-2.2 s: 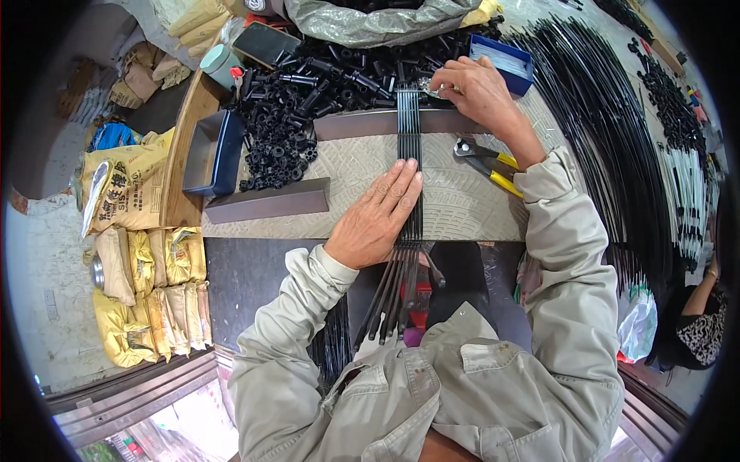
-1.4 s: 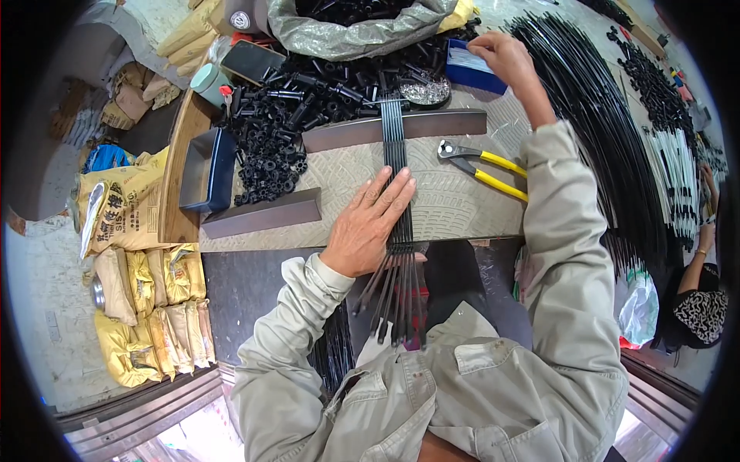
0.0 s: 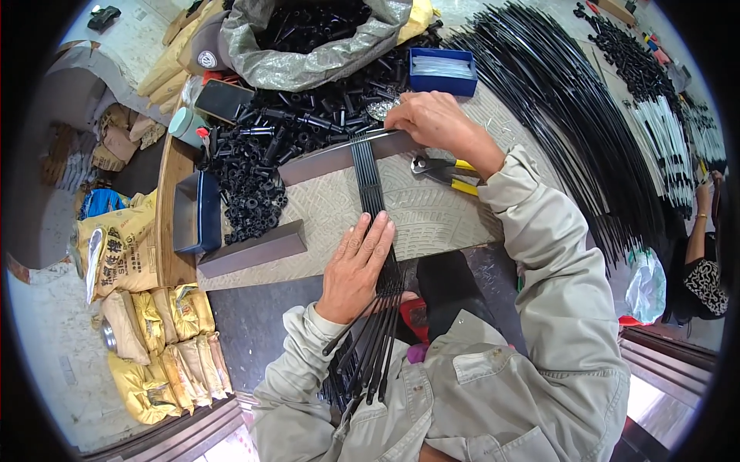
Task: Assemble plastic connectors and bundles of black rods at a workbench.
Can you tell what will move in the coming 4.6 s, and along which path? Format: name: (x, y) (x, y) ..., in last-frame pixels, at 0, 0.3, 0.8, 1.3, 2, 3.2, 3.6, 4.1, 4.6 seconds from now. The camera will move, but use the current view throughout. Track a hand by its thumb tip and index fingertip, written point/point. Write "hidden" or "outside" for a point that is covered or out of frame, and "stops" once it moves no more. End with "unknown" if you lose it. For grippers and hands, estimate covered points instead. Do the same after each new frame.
bundle of black rods: hidden (381, 255) (382, 256) hidden hidden (385, 239) (383, 233) (384, 220) (381, 314)
thin silver wire: (372, 134) (372, 136) (367, 138) (365, 137) (363, 137) (356, 121) (350, 124) (349, 124) (334, 197)
right hand: (400, 123)/(395, 125) (398, 124)/(391, 126) (392, 124)/(387, 126) (393, 124)/(386, 126) (387, 125)/(375, 124) (406, 69)/(399, 64) (446, 60)/(443, 63) (397, 94)/(400, 96) (479, 270)/(461, 275)

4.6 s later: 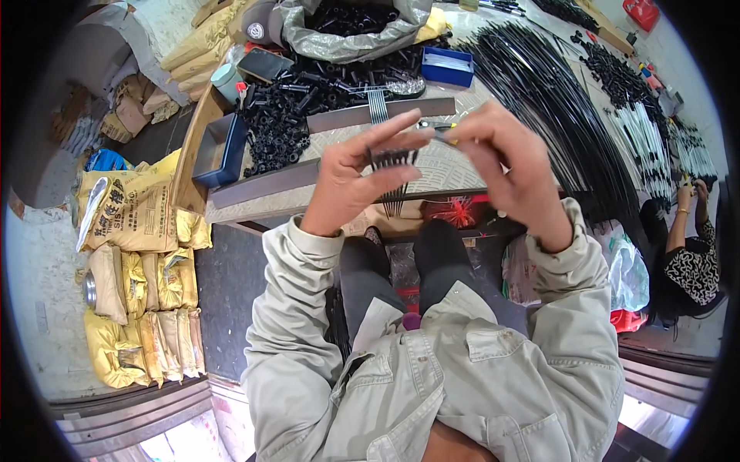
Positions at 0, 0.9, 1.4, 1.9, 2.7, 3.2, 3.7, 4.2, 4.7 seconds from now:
bundle of black rods: (392, 191) (391, 184) (387, 188) (385, 191) (396, 196) (401, 205) (421, 233) (391, 231) (392, 276)
thin silver wire: (375, 90) (374, 86) (367, 89) (365, 90) (380, 91) (373, 100) (381, 169) (387, 231) (392, 280)
thin silver wire: (437, 135) (407, 135) (404, 133) (405, 139) (400, 147) hidden hidden hidden (396, 285)
left hand: (418, 177)/(412, 114) (411, 151)/(422, 131) (407, 154)/(417, 132) (408, 168)/(417, 127) (406, 185)/(408, 144) (400, 217)/(413, 168) (361, 218)/(340, 195) (408, 295)/(401, 275) (401, 286)/(414, 281)
right hand: (467, 137)/(455, 130) (448, 137)/(416, 122) (445, 142)/(418, 122) (444, 144)/(432, 125) (430, 154)/(409, 128) (466, 257)/(463, 246) (563, 311)/(560, 295) (411, 310)/(401, 303) (412, 317)/(399, 304)

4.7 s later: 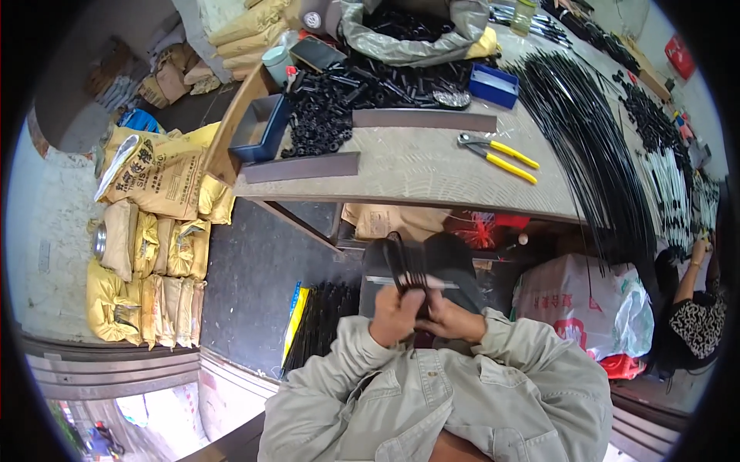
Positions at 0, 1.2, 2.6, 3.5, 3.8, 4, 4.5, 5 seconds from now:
bundle of black rods: (408, 277) (406, 285) (434, 311) (435, 312) (436, 311) (436, 312) (435, 312) (428, 311)
short black plastic connector: hidden hidden (433, 216) (427, 224) (427, 224) (427, 224) (427, 229) (409, 223)
long black plastic sleeve connector: hidden (369, 66) (453, 191) (436, 196) (438, 195) (440, 194) (440, 200) (436, 221)
thin silver wire: (407, 281) hidden (437, 234) (444, 242) (446, 241) (446, 242) (448, 232) (431, 226)
thin silver wire: (410, 286) hidden (446, 242) (448, 249) (450, 248) (449, 248) (450, 239) (433, 234)
left hand: (417, 286)/(430, 284) (409, 222)/(423, 222) (431, 249)/(429, 237) (433, 255)/(425, 234) (434, 255)/(425, 235) (433, 255)/(425, 235) (433, 247)/(427, 238) (416, 244)/(410, 232)
right hand: (420, 322)/(409, 308) (355, 69)/(352, 67) (432, 200)/(427, 201) (417, 206)/(429, 212) (414, 205)/(432, 210) (413, 205)/(436, 210) (412, 212)/(441, 212) (453, 202)/(429, 205)

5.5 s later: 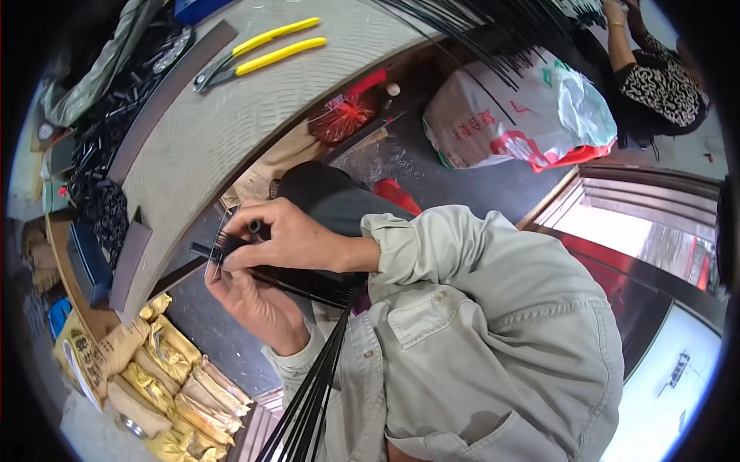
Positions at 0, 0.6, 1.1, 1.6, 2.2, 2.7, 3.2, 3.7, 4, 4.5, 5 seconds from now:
bundle of black rods: (347, 306) (350, 300) (349, 305) (347, 305) (348, 304) (324, 322) (315, 325) (311, 328) (310, 326) (306, 331) (320, 328)
short black plastic connector: (205, 251) (204, 253) (198, 263) (198, 269) (198, 269) (225, 268) hidden hidden hidden hidden hidden
long black plastic sleeve connector: (258, 229) (259, 232) (251, 258) (256, 250) (253, 250) (265, 246) (195, 235) (197, 230) (199, 233) (205, 238) (196, 266)
thin silver wire: (223, 245) (227, 242) (222, 257) (222, 257) (222, 254) (239, 241) (245, 238) (242, 240) (235, 247) (237, 249) (227, 268)
left hand: (232, 268)/(217, 257) (213, 269)/(211, 260) (205, 280)/(206, 264) (205, 285)/(209, 268) (206, 283)/(208, 268) (230, 281)/(223, 261) (247, 264)/(237, 242) (241, 257)/(232, 233) (236, 259)/(226, 237) (232, 277)/(222, 246) (224, 295)/(218, 266)
right hand: (234, 269)/(229, 242) (234, 261)/(230, 248) (234, 278)/(236, 258) (233, 279)/(229, 269) (236, 279)/(238, 262) (251, 276)/(243, 268) (187, 243)/(176, 233) (197, 240)/(173, 219) (200, 238)/(173, 219) (237, 265)/(187, 176) (230, 283)/(232, 253)

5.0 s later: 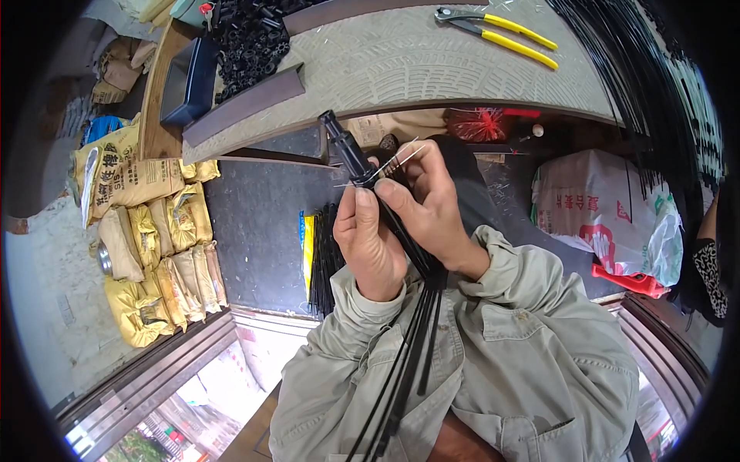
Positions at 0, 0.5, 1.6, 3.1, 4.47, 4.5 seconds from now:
bundle of black rods: (434, 277) (433, 276) (353, 214) (287, 250) stops
long black plastic sleeve connector: (347, 148) (324, 157) (354, 138) (267, 224) (275, 238) (275, 238)
thin silver wire: (382, 171) (372, 176) (411, 176) (317, 226) stops
left hand: (360, 192)/(367, 164) (339, 200)/(356, 167) (371, 243)/(344, 162) (294, 243)/(285, 224) (286, 261)/(297, 222) (286, 261)/(297, 222)
right hand: (380, 185)/(395, 162) (381, 194)/(376, 190) (391, 202)/(396, 185) (328, 244)/(326, 227) (330, 245)/(333, 231) (330, 248)/(332, 233)

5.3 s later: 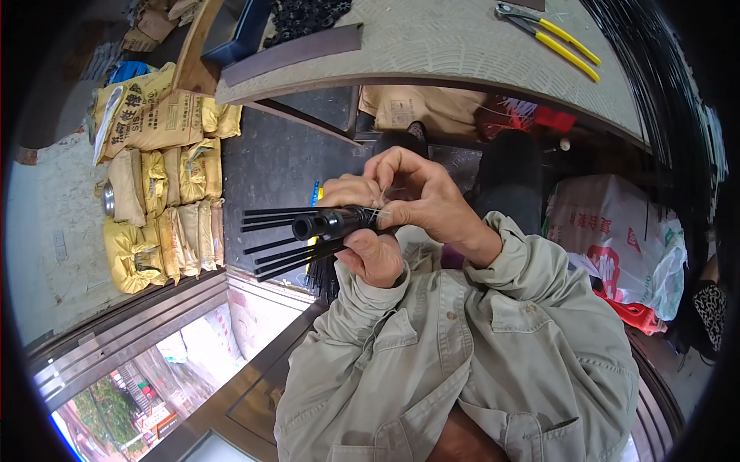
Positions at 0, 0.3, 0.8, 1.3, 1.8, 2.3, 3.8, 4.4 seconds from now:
bundle of black rods: (330, 233) (345, 226) (381, 222) (396, 198) (390, 215) (417, 231) (420, 233) (399, 275)
yellow-handled cutting pliers: (541, 32) (541, 32) (541, 32) (542, 32) (506, 137) (505, 193) (524, 236) (516, 263)
long black plastic sleeve connector: (326, 224) (345, 213) (397, 209) (416, 191) (410, 211) (433, 223) (442, 218) (437, 256)
thin silver wire: (379, 208) (386, 203) (424, 195) (442, 200) (431, 213) hidden hidden (457, 254)
left hand: (352, 243)/(365, 201) (387, 216)/(371, 190) (434, 195)/(419, 178) (441, 197)/(434, 189) (436, 212)/(425, 200) (433, 228)/(432, 198) (450, 233)/(453, 184) (452, 293)/(475, 232)
right hand: (376, 228)/(387, 189) (386, 222)/(388, 187) (451, 205)/(455, 190) (560, 44)/(576, 40) (529, 172)/(506, 150) (543, 176)/(515, 149) (557, 268)/(539, 238) (550, 303)/(521, 261)

